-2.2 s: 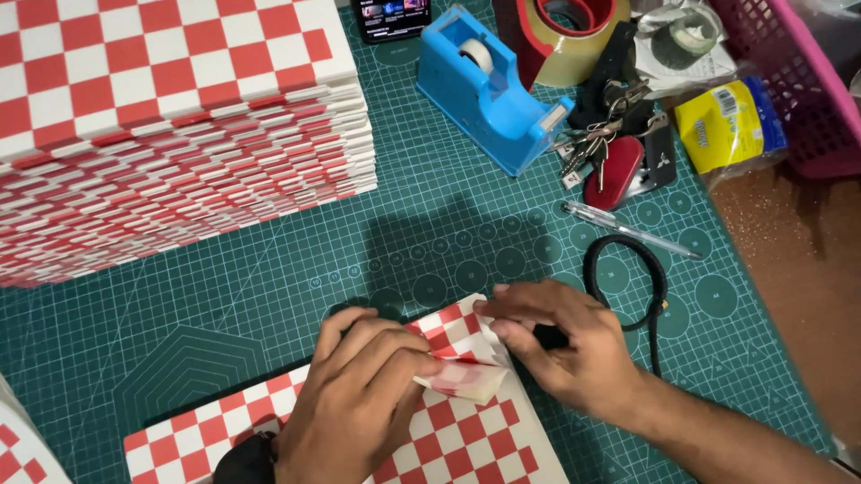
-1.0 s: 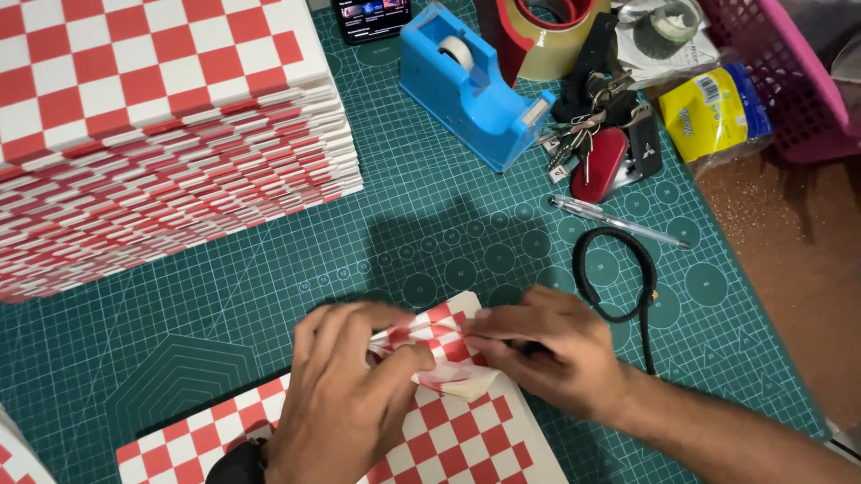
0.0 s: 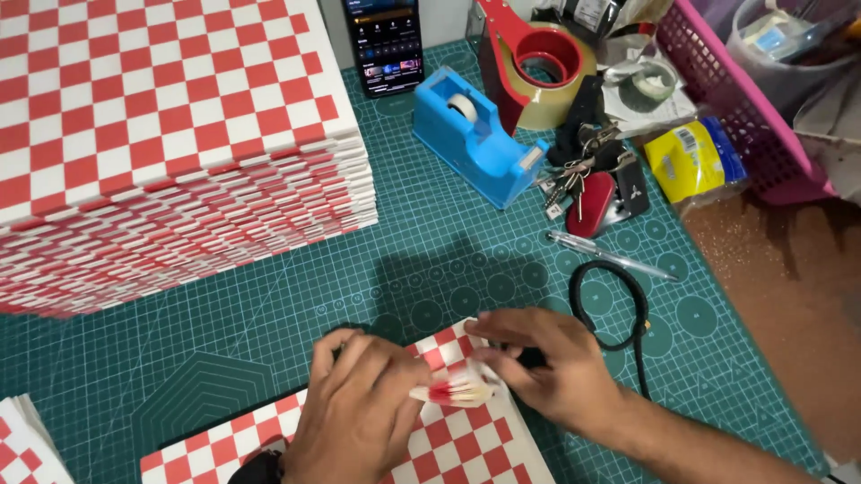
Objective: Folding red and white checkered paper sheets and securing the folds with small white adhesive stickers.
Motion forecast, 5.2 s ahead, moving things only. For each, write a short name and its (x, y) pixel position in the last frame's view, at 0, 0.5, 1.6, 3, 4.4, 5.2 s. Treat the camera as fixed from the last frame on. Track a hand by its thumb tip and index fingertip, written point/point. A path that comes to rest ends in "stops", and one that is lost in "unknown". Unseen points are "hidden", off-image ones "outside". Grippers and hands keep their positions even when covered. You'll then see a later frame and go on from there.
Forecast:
right hand: (476, 357)/(479, 327) (479, 365)/(486, 343) (472, 358)/(475, 334) (475, 354)/(474, 332) (474, 356)/(476, 338) (472, 362)/(485, 332)

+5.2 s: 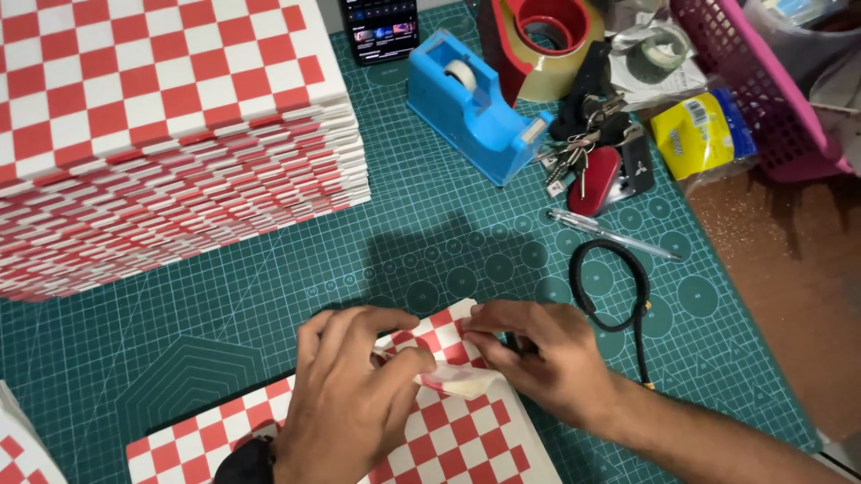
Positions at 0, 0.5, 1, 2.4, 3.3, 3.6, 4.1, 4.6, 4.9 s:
right hand: (469, 344)/(483, 314) (480, 336)/(486, 298) (475, 349)/(486, 325) (476, 352)/(487, 322) (478, 338)/(488, 293) (471, 345)/(487, 309) (473, 345)/(483, 309) (468, 344)/(479, 307) (472, 362)/(484, 335)

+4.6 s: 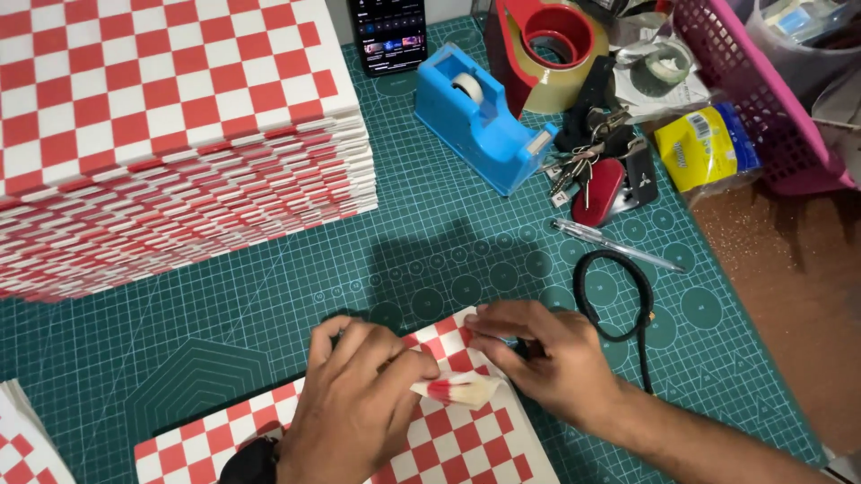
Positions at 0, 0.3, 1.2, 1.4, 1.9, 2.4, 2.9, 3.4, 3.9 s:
red and white checkered paper sheaf: (394, 442) (395, 440) (394, 438) (395, 439) (395, 440) (393, 455) (380, 474) (364, 482) outside
left hand: (409, 367)/(427, 371) (404, 365)/(430, 371) (413, 366)/(426, 362) (403, 368)/(427, 376) (403, 369)/(425, 370) (421, 379)/(441, 370) (423, 386)/(432, 370) (424, 385)/(428, 377) (416, 397)/(430, 405)
right hand: (473, 350)/(484, 314) (477, 368)/(489, 342) (474, 350)/(484, 308) (470, 354)/(481, 320) (477, 352)/(486, 298) (476, 375)/(488, 330) (482, 373)/(498, 337) (490, 379)/(504, 342) (512, 430)/(484, 350)

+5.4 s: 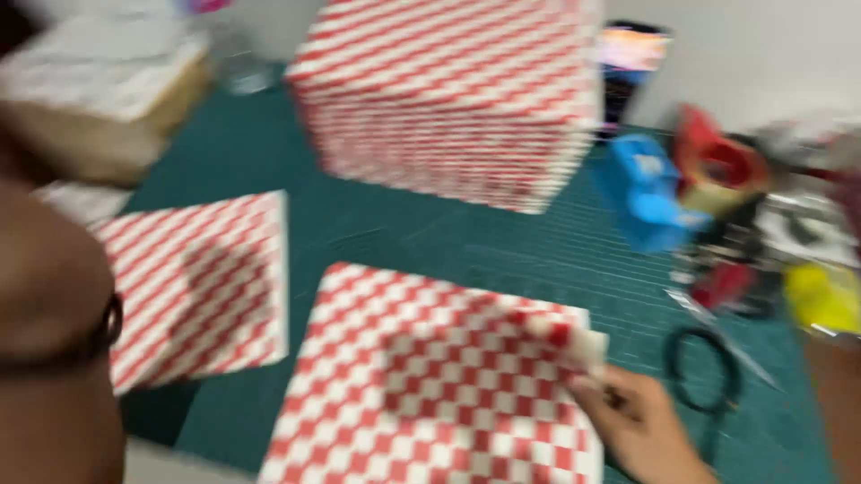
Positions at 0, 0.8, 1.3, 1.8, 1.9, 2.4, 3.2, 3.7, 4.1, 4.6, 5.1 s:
red and white checkered paper sheaf: (437, 397) (455, 378) (452, 390) (522, 406) (573, 430) (590, 459) hidden hidden hidden hidden hidden
red and white checkered paper sheaf: (195, 289) (179, 284) (207, 271) (242, 253) (315, 300) (392, 374) (403, 382) (424, 383) (424, 381) (411, 381) (510, 305)
left hand: outside (34, 266)/(32, 279) unknown
right hand: (572, 389)/(555, 385) (559, 364)/(556, 350) (571, 372)/(558, 362) (569, 373)/(549, 361) (570, 376)/(549, 365) (572, 375)/(545, 362) (581, 364)/(550, 352) (588, 376)/(555, 360) (603, 404)/(570, 378) (639, 419)/(612, 376) (711, 380)/(707, 405)

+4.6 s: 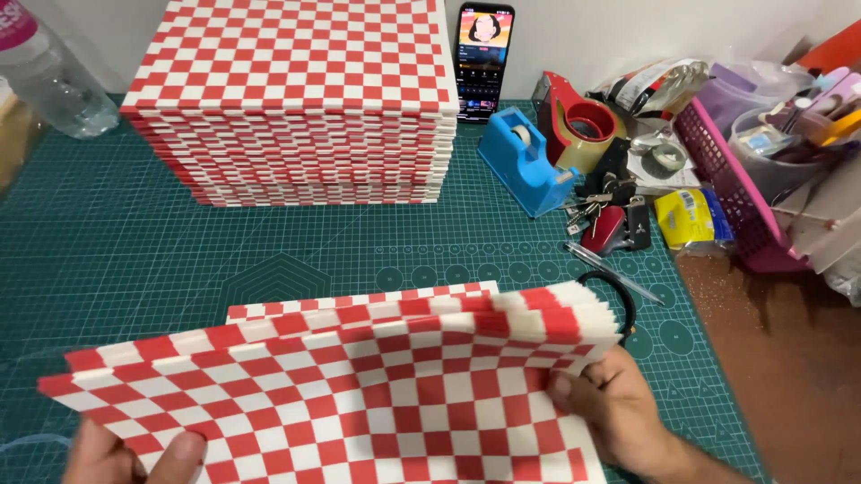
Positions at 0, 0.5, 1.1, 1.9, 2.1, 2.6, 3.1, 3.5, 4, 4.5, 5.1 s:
red and white checkered paper sheaf: (357, 403) (410, 317) (421, 323) (421, 315) (424, 324) (375, 209) (272, 1) (299, 38) (300, 36) (287, 43) (289, 36)
left hand: (194, 435)/(166, 375) (184, 379)/(133, 332) (196, 391)/(199, 341) (220, 403)/(234, 395) (226, 407)/(236, 394) (173, 332)/(168, 346) (72, 5)/outside (138, 48)/(133, 42) (159, 112)/(141, 93) stops
right hand: (549, 381)/(521, 347) (607, 324)/(610, 347) (553, 340)/(577, 276) (546, 342)/(577, 282) (547, 346)/(578, 285) (543, 254)/(551, 253) outside (388, 18)/(409, 33) (393, 18)/(420, 34) outside (335, 112)/(340, 101)

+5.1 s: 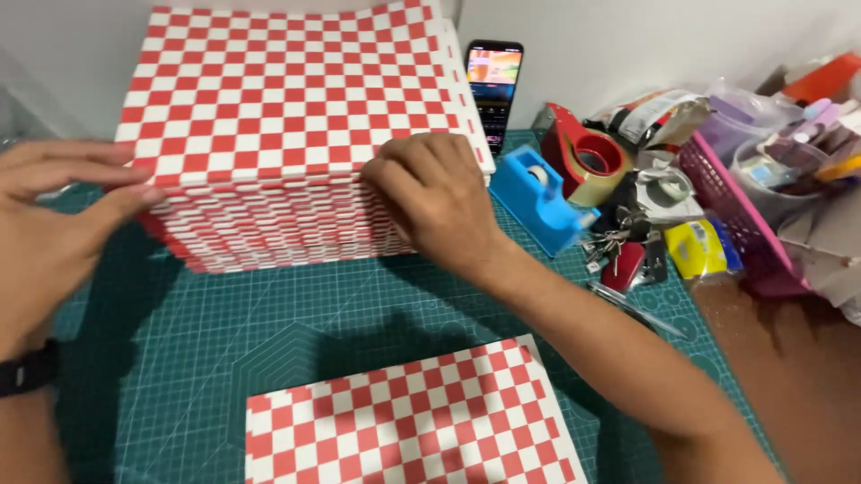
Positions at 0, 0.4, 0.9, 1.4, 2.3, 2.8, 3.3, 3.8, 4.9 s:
red and white checkered paper sheaf: (299, 91) (316, 111) stops
left hand: (153, 181)/(130, 167) (138, 199)/(66, 125) (500, 369)/(506, 361) (508, 368)/(507, 345) (504, 370)/(502, 342) (502, 373)/(497, 343) (504, 373)/(497, 342) (496, 373)/(493, 340) (480, 353)/(485, 371)
right hand: (365, 180)/(371, 169) (482, 281)/(469, 265) (543, 366)/(536, 342) (538, 379)/(530, 355) (528, 377)/(522, 353) (530, 377)/(532, 352) (526, 387)/(527, 355) (529, 376)/(540, 348) (535, 369)/(544, 342)

